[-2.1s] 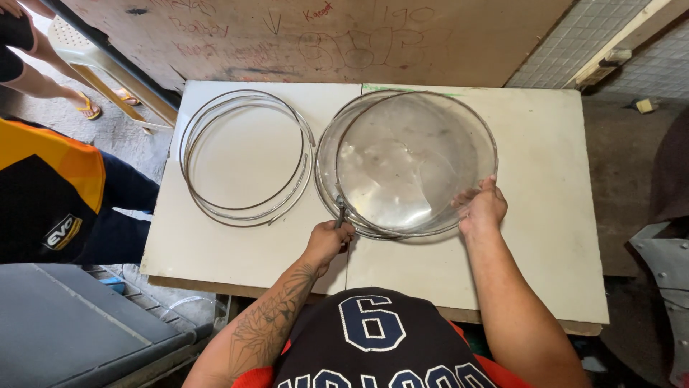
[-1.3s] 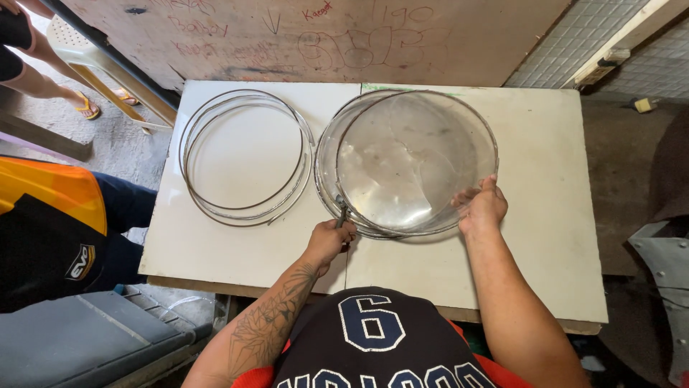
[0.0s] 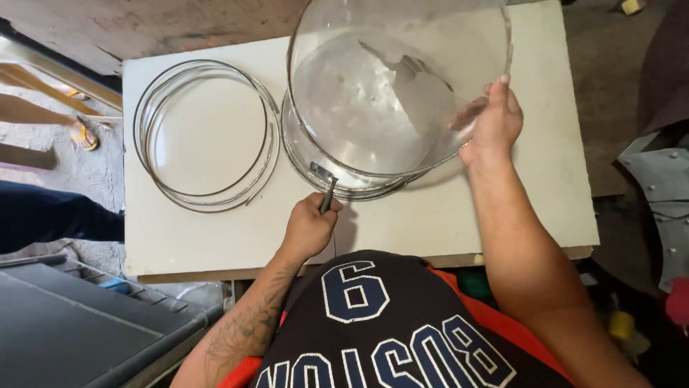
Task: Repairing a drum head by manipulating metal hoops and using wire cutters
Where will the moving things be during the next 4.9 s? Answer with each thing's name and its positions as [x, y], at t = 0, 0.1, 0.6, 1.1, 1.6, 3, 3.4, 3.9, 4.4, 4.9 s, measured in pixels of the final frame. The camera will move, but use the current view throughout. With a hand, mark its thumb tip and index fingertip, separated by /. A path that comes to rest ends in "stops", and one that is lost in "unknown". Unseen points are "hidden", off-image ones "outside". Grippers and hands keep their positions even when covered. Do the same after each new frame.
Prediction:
torn clear drum head with metal rim: [399, 70] [402, 66] [405, 54] [402, 56] [394, 61] [414, 54] [395, 67] [384, 75] [386, 75] [417, 57]
dark wire cutters: [328, 196] [328, 194] [333, 185] [333, 185] [330, 186] [309, 178] [301, 159] [308, 170] stops
left hand: [333, 215]/[341, 210] [332, 213]/[340, 207] [333, 209]/[347, 198] [330, 208]/[341, 205] [334, 201]/[329, 211] [322, 197]/[331, 187] [331, 162]/[329, 153] [340, 178]/[340, 165] [333, 172]/[335, 171] [327, 174]/[328, 179]
right hand: [506, 80]/[486, 92] [515, 73]/[492, 87] [533, 61]/[503, 83] [529, 64]/[502, 91] [509, 75]/[481, 99] [547, 67]/[516, 87] [520, 84]/[497, 89] [504, 88]/[477, 88] [507, 101]/[484, 103] [547, 83]/[517, 99]

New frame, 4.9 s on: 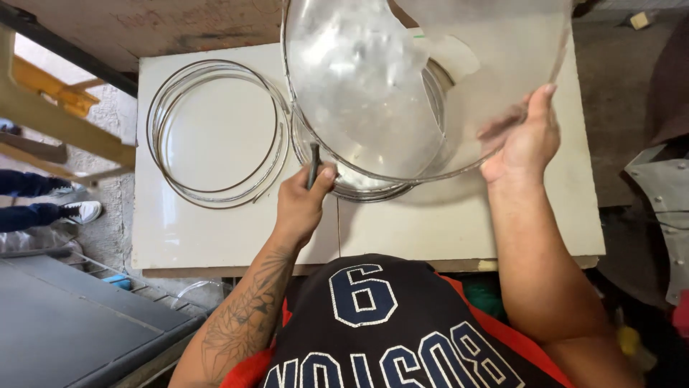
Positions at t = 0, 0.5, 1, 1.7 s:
torn clear drum head with metal rim: [425, 59] [441, 50] [431, 50] [380, 109]
dark wire cutters: [313, 166] [341, 190] [342, 187] [309, 248]
left hand: [334, 171]/[334, 177] [339, 209]/[356, 200] [340, 207]/[355, 195] [311, 257]/[315, 267]
right hand: [553, 87]/[523, 102] [590, 82]/[549, 102] [573, 81]/[537, 102] [447, 137]/[449, 142]

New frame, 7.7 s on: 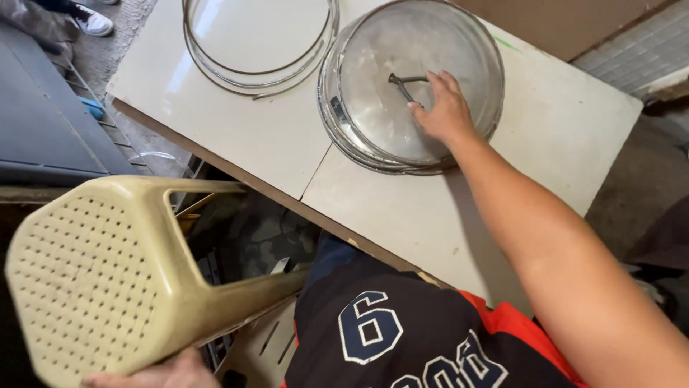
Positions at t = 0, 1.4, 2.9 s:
beige perforated plastic stool: [102, 280] [223, 230] [211, 216]
left hand: [142, 322]/[79, 364] [221, 276]/[243, 263] [214, 254]/[203, 274]
right hand: [412, 105]/[431, 74] [419, 130]/[434, 100] [413, 126]/[427, 96]

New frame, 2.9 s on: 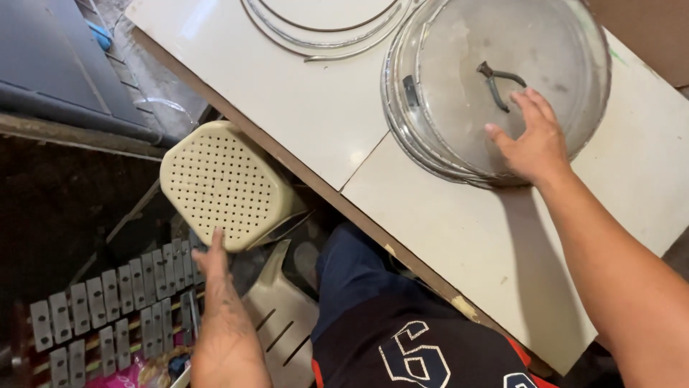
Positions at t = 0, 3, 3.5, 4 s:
left hand: [222, 229]/[206, 247] [246, 249]/[215, 215] unknown
right hand: [492, 129]/[515, 97] [476, 93]/[504, 66] [487, 102]/[518, 78] [458, 145]/[485, 130]

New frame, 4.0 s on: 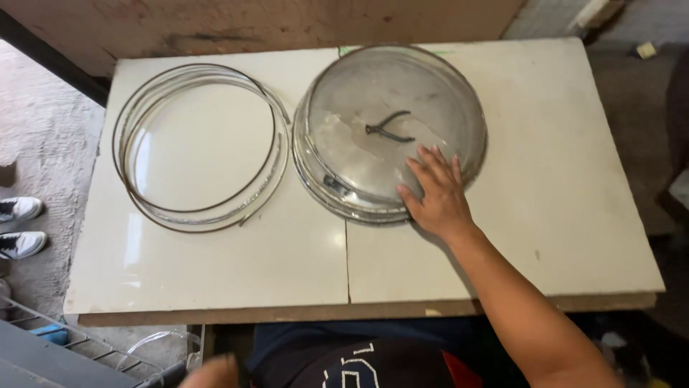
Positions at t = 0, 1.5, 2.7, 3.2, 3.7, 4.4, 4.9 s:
torn clear drum head with metal rim: [396, 125] [398, 126] [460, 178] [460, 178] [453, 167] [457, 166] [410, 141]
dark wire cutters: [388, 128] [388, 128] [432, 175] [387, 219] [355, 212] [348, 207] [322, 267]
stack of clear drum heads: [379, 145] [398, 149] [459, 200] stops
right hand: [399, 188]/[408, 163] [458, 125]/[495, 110] [438, 188]/[439, 170] [409, 230]/[408, 212] [506, 230]/[525, 234] [538, 218]/[537, 212] [510, 191]/[502, 183]

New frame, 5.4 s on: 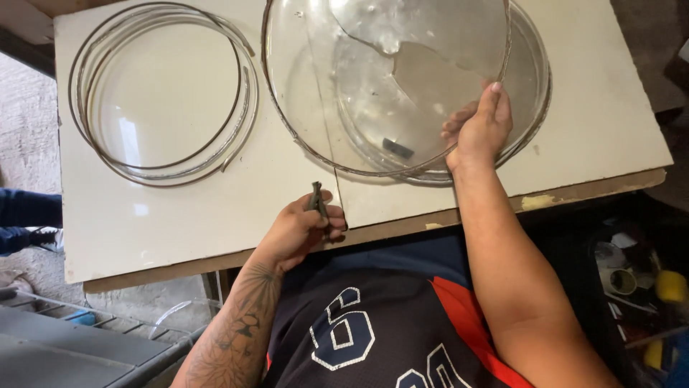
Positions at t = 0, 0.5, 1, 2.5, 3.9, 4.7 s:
torn clear drum head with metal rim: [385, 59] [399, 40] [395, 28] [399, 32] [439, 36] [417, 42]
dark wire cutters: [318, 203] [327, 191] [334, 183] [335, 184] [330, 181] [336, 185]
left hand: [327, 222]/[333, 197] [343, 204]/[333, 215] [335, 203]/[347, 203] [340, 204]/[345, 210] [333, 206]/[346, 199] [349, 204]/[347, 208]
right hand: [500, 84]/[487, 83] [523, 87]/[505, 79] [531, 73]/[508, 66] [535, 83]/[511, 75] [571, 81]/[544, 72] [553, 79]/[526, 74]

